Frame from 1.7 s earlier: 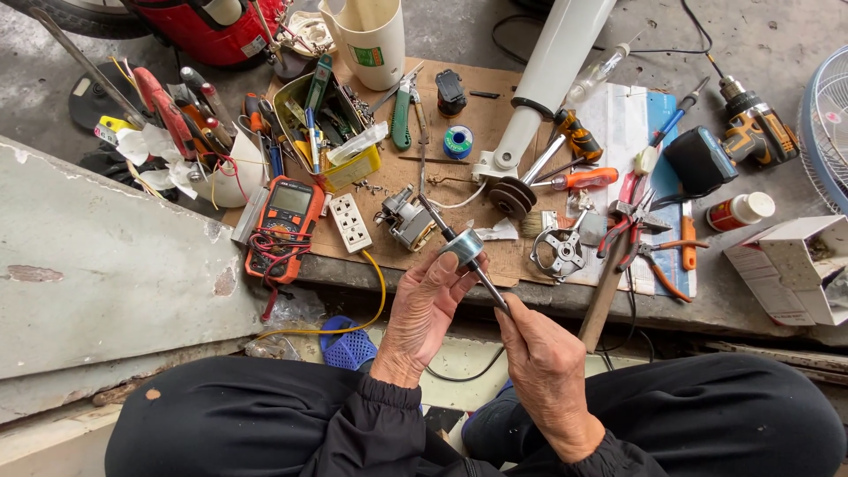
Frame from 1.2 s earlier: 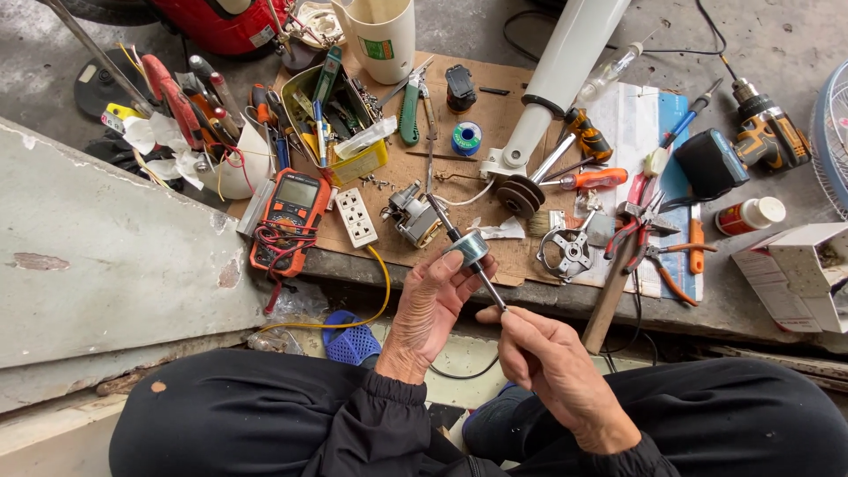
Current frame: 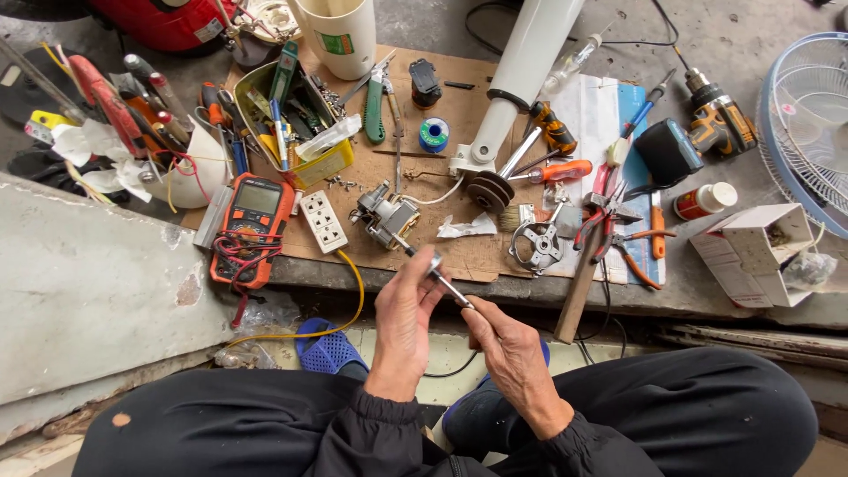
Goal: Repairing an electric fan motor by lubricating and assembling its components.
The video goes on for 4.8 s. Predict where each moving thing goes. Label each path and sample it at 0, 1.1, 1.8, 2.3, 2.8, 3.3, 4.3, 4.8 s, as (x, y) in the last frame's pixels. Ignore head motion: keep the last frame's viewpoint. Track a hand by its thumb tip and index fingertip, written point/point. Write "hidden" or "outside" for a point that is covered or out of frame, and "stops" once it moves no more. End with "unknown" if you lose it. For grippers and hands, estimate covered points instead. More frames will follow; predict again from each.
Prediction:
left hand: (424, 259)/(435, 257) (405, 265)/(413, 262) (416, 263)/(416, 269) (419, 257)/(412, 263) (419, 256)/(416, 265) (422, 260)/(424, 266) stops
right hand: (469, 319)/(459, 304) (544, 239)/(556, 232) (543, 236)/(549, 235) (546, 238)/(550, 233) (556, 237)/(566, 229) (520, 270)/(524, 259) (522, 273)/(522, 261) (521, 279)/(519, 263)

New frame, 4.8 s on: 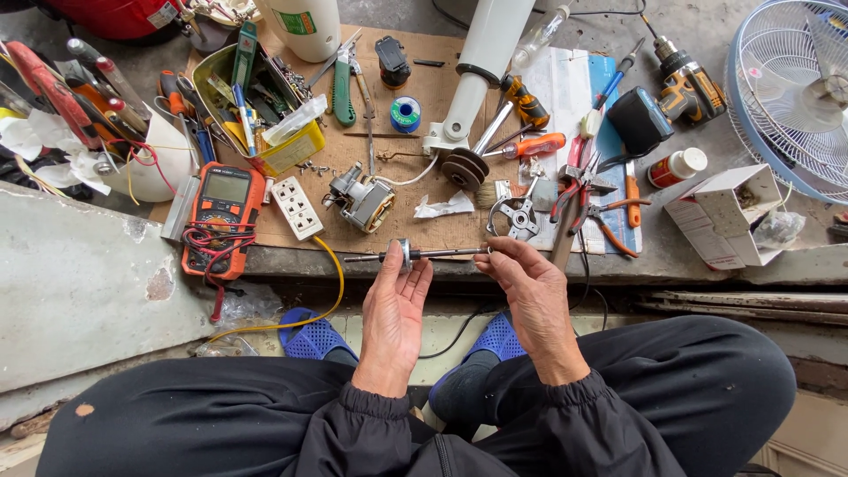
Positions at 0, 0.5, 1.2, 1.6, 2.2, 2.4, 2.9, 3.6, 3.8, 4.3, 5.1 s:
metal motor rotor with shaft: (401, 256) (404, 255) (410, 255) (421, 256) (423, 260) (423, 260) (423, 261) (382, 251) (362, 246) (388, 243) (432, 267)
crumpled white tissue: (444, 205) (444, 205) (444, 205) (444, 205) (444, 205) (444, 205) (444, 205) (444, 205) (431, 207) (481, 230) (446, 275)
left hand: (392, 245)/(403, 247) (395, 246)/(406, 248) (403, 247)/(410, 247) (418, 250)/(421, 252) (408, 251)/(431, 254) (408, 250)/(431, 253) (421, 254)/(433, 256) (371, 246)/(386, 245) (357, 252)/(367, 245) (390, 255)/(394, 243) (443, 266)/(436, 270)
right hand: (494, 256)/(491, 241) (503, 250)/(492, 241) (495, 252)/(504, 228) (468, 260)/(491, 227) (448, 259)/(456, 239) (449, 258)/(455, 240) (447, 261)/(453, 244) (455, 237)/(455, 230) (435, 208)/(445, 200) (477, 250)/(481, 241) (457, 288)/(455, 279)

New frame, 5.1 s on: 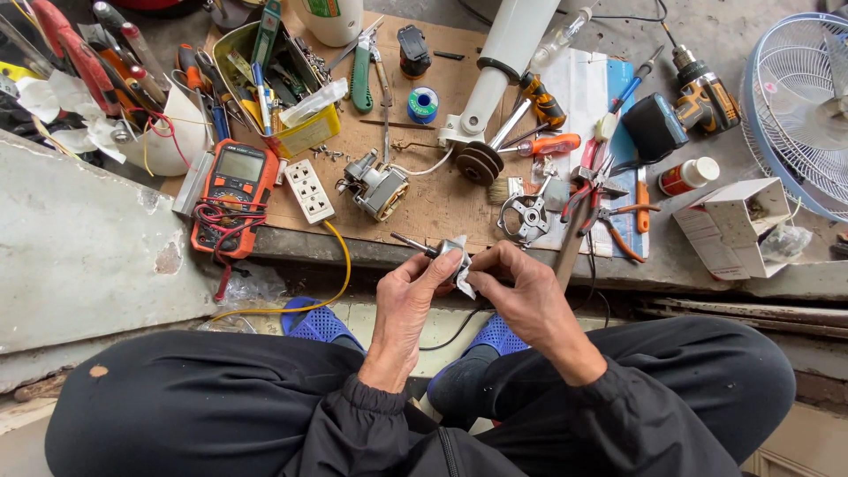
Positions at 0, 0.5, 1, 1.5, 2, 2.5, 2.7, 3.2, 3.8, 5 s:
metal motor rotor with shaft: (448, 258) (451, 255) (465, 248) (462, 247) (452, 250) (442, 245) (450, 248) (437, 244) (425, 238) (432, 238)
crumpled white tissue: (460, 268) (462, 285) (467, 286) (472, 291) (460, 285) (461, 282) (465, 288) (459, 283) (469, 291) (470, 286)
left hand: (459, 257)/(450, 261) (468, 255)/(452, 254) (465, 254)/(470, 239) (447, 254)/(469, 245) (464, 253)/(464, 240) (437, 252)/(448, 243) (446, 256)/(456, 239) (426, 251)/(442, 246) (413, 246)/(429, 240) (422, 240)/(436, 233)
right hand: (471, 281)/(470, 271) (463, 291)/(466, 279) (468, 282)/(480, 275) (480, 287)/(487, 284) (463, 292)/(471, 284) (472, 295)/(477, 289) (474, 294)/(479, 287) (473, 291)/(472, 286) (479, 292)/(471, 281) (487, 281)/(488, 278)

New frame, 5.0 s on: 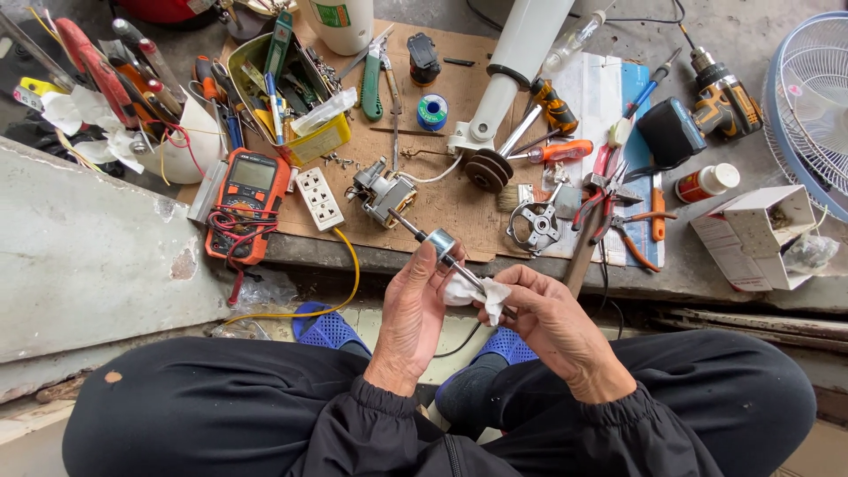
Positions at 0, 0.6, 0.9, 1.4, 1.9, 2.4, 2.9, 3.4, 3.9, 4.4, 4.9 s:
metal motor rotor with shaft: (439, 246) (403, 244) (398, 253) (407, 238) (419, 216) (387, 251) (381, 245) (379, 245) (384, 251) stops
crumpled white tissue: (477, 294) (479, 220) stops
clear plastic oil bottle: (571, 45) (571, 45) (571, 45) (576, 51) (707, 34) (531, 273) (518, 285) stops
left hand: (428, 249)/(443, 242) (390, 248)/(403, 240) (385, 255)/(403, 245) unknown
right hand: (493, 290)/(494, 287) (514, 177)/(501, 188) (583, 82)/(574, 85) (560, 44)/(573, 67) (722, 46)/(693, 48) (565, 279)/(533, 263) (540, 309)/(513, 282) (528, 309)/(516, 282) (531, 301)/(523, 279) (527, 306)/(524, 272) (526, 308)/(524, 269)

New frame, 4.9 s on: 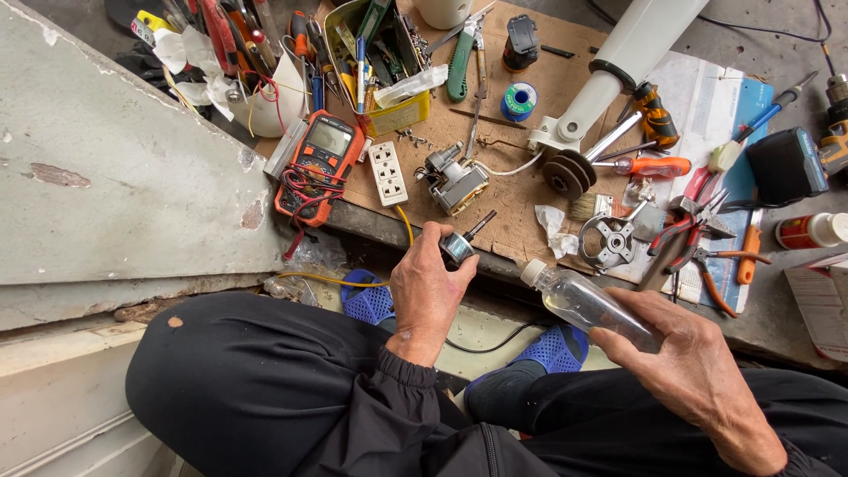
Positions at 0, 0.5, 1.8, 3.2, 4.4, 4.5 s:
right hand: (599, 341)/(603, 298) (597, 343)/(601, 301) (597, 340)/(602, 297) (597, 344)/(602, 299) (615, 337)/(624, 290) (613, 336)/(626, 288)

